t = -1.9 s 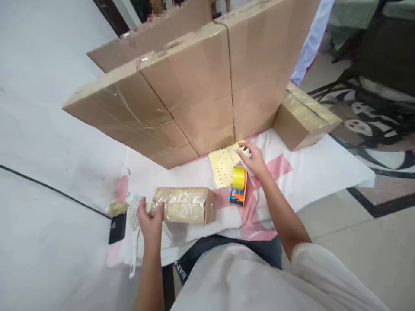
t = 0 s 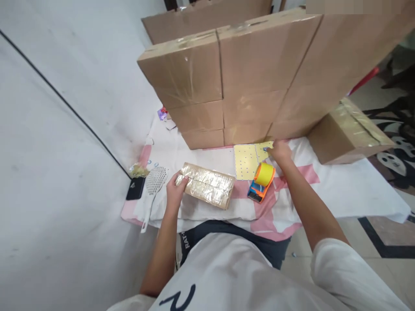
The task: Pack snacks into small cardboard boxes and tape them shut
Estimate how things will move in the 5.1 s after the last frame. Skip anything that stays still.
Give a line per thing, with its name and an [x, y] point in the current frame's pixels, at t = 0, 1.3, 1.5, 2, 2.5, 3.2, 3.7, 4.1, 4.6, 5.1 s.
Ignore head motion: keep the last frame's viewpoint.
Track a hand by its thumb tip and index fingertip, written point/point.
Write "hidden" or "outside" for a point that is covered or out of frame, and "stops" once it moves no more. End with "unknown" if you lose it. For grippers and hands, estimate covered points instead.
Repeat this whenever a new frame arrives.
small round blue and white sticker: [267, 149] [252, 191] [252, 190] hidden hidden hidden [250, 210] [248, 200] [240, 193] [231, 196]
left hand: [187, 176]/[183, 171] [155, 151]/[154, 157] [149, 147]/[152, 147] [231, 202]/[244, 195] [247, 208]/[254, 210] [247, 218]/[260, 215] [241, 216]/[247, 217] [215, 198]/[222, 198] [204, 174]/[205, 169] [204, 175]/[206, 170]
right hand: [268, 147]/[273, 148] [256, 193]/[254, 191] [257, 192]/[254, 191] [237, 203]/[233, 203] [250, 205]/[247, 213] [247, 210]/[248, 217] [251, 209]/[246, 210] [253, 199]/[249, 207] [243, 193]/[237, 193] [234, 195]/[231, 197]

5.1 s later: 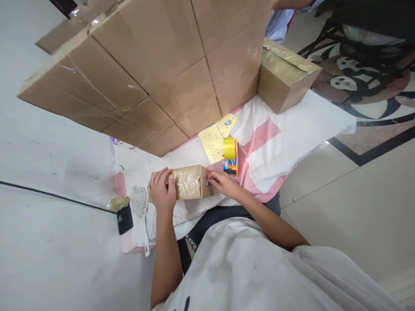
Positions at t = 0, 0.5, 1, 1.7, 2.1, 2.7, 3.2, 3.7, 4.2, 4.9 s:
right hand: [209, 180]/[208, 183] [208, 184]/[205, 184] [209, 191]/[204, 180] [205, 190]/[199, 179] [203, 188]/[201, 180] [203, 185]/[200, 177] [205, 186]/[201, 175] [202, 189]/[200, 173] [200, 198]/[201, 171] [210, 194]/[201, 182]

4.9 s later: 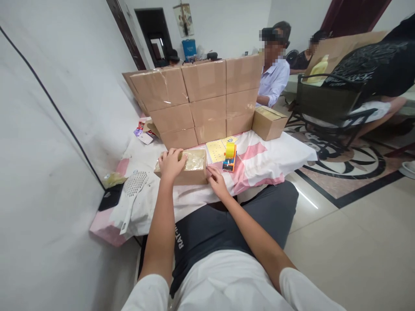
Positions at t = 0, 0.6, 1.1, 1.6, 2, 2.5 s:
small taped cardboard box: [183, 167] [182, 167] [184, 166] [184, 169] [222, 148] [294, 140]
left hand: [185, 154]/[183, 151] [186, 155]/[184, 152] [187, 154]/[184, 152] [187, 156]/[185, 153] [169, 172]/[171, 171] [188, 174]/[189, 175]

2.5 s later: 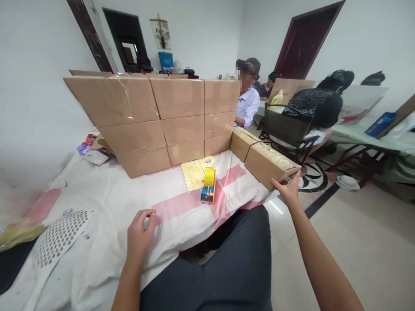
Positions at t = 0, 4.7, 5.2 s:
small taped cardboard box: [271, 166] [253, 148] [253, 148]
red snack bag: [90, 139] [122, 168] [114, 166]
left hand: [153, 215]/[155, 215] [106, 197]/[116, 191] [110, 204]/[110, 181]
right hand: [271, 180]/[299, 169] [238, 182]/[240, 189] [236, 186]/[239, 193]

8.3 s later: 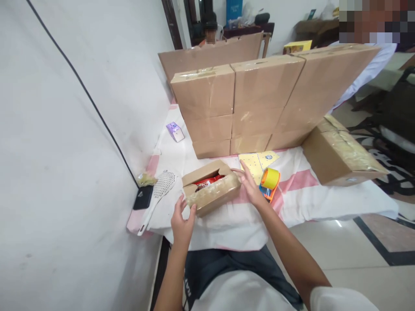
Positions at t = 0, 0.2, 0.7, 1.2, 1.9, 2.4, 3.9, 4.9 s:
small cardboard box with torn flaps: [211, 188] [207, 188] [206, 187] [209, 186] [210, 186] [213, 188] [212, 189] [215, 196]
left hand: [193, 206]/[183, 193] [193, 204]/[183, 190] [192, 204]/[184, 189] [196, 195]/[197, 187] [213, 201]/[210, 184] [213, 203]/[210, 188] [214, 202]/[210, 187] [216, 206]/[215, 192]
right hand: [240, 177]/[239, 161] [231, 183]/[234, 165] [227, 180]/[226, 164] [227, 179]/[233, 160] [268, 177]/[266, 178] [224, 167]/[225, 170] [226, 169]/[224, 170] [239, 192]/[235, 196]

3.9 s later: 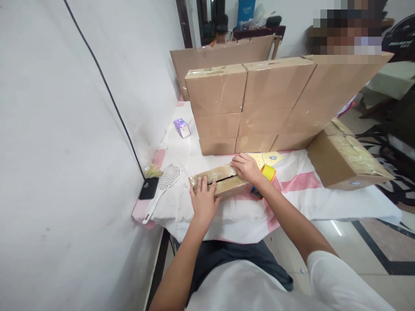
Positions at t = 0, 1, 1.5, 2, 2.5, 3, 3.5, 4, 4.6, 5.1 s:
small cardboard box with torn flaps: [219, 181] [222, 189] [227, 193] [228, 185] [229, 186] [229, 183] stops
left hand: [218, 196]/[215, 182] [219, 200]/[219, 187] [222, 202]/[225, 190] [228, 198]/[225, 186] [232, 199]/[227, 184] [239, 192]/[239, 175] [237, 193]/[244, 183] [240, 192]/[250, 185] [220, 209]/[225, 202] [202, 210]/[199, 201]
right hand: [232, 165]/[229, 166] [244, 187]/[240, 191] [251, 195]/[245, 194] [258, 191]/[255, 193] [246, 176]/[250, 182] [246, 173]/[247, 178] [243, 175]/[249, 155] [244, 168]/[244, 167] [290, 167]/[289, 176] [287, 162]/[284, 167]

